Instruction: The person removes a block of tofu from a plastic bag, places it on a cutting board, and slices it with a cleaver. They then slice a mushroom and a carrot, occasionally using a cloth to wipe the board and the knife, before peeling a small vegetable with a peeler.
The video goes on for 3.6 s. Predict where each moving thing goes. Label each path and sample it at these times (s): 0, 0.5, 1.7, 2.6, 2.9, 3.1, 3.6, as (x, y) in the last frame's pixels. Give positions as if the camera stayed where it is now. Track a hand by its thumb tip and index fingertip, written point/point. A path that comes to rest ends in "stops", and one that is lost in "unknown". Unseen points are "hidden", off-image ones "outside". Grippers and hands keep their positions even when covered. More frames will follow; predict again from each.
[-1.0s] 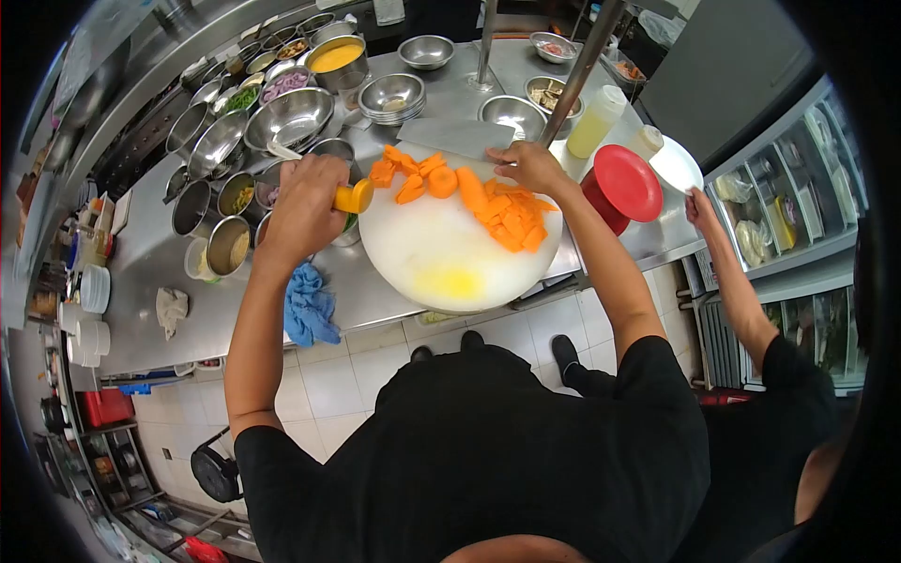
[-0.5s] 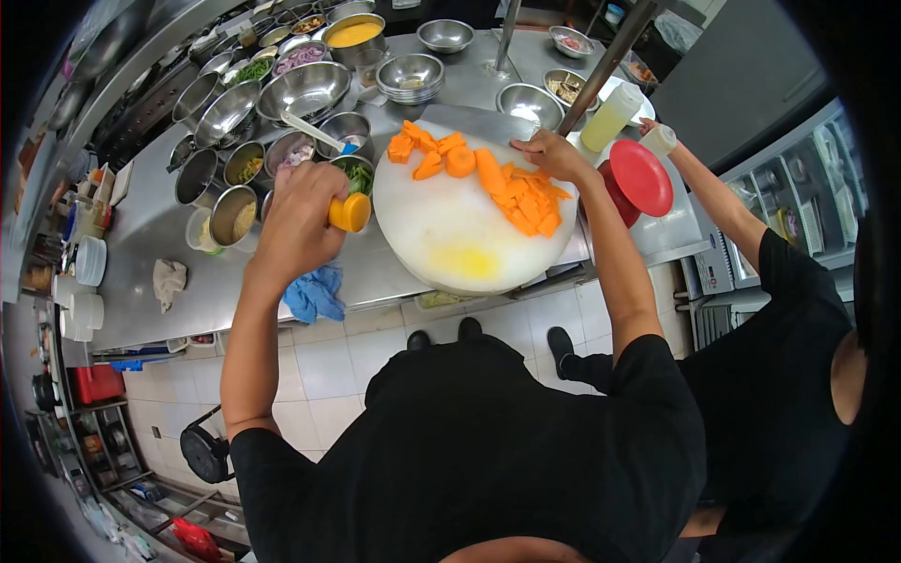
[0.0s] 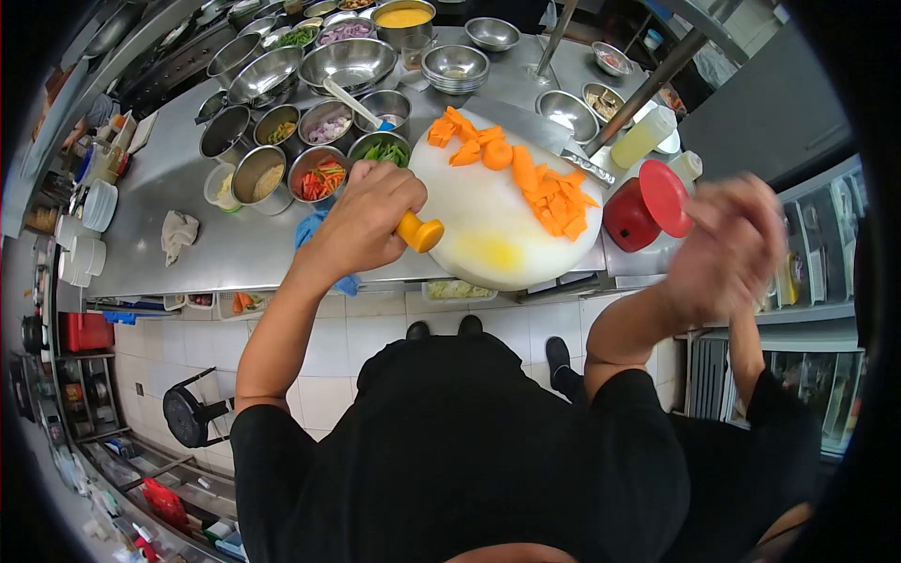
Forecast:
yellow-handled knife: (408, 227) (374, 236) (378, 249) (397, 280) (334, 239) (306, 214) (268, 167)
left hand: (396, 223)/(410, 209) (375, 236)/(379, 223) (381, 234)/(383, 227) (402, 271)/(404, 260) (382, 264)/(369, 252) (355, 271)/(348, 247) (330, 251)/(318, 247)

